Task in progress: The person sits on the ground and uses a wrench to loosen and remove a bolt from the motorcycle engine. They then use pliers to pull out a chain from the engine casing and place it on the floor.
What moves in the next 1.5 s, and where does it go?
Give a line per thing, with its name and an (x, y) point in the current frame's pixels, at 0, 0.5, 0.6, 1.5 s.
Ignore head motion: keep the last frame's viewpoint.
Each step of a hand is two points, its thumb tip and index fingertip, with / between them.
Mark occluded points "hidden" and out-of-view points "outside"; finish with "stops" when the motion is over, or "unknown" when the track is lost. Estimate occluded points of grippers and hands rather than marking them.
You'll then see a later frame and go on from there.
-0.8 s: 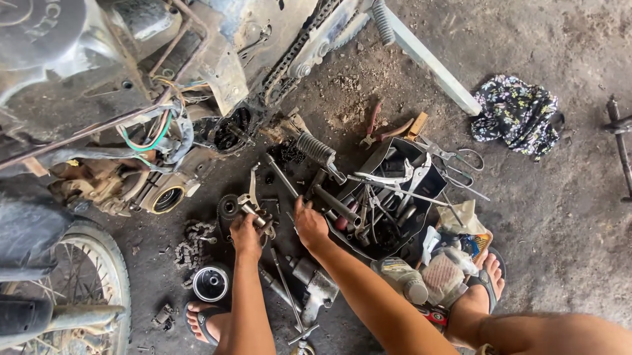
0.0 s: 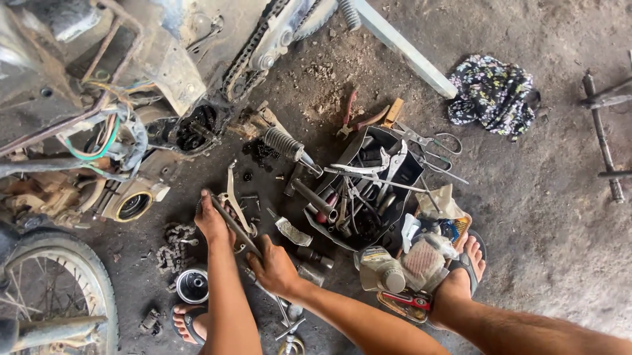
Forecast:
long metal rod: (235, 226) (231, 248) (230, 244) (251, 217)
metal shaft with lever arm: (233, 205) (226, 202) (225, 203) (218, 199)
right hand: (250, 256)/(258, 242) (237, 289)/(254, 274) (231, 283)/(246, 270) (231, 230)/(248, 227)

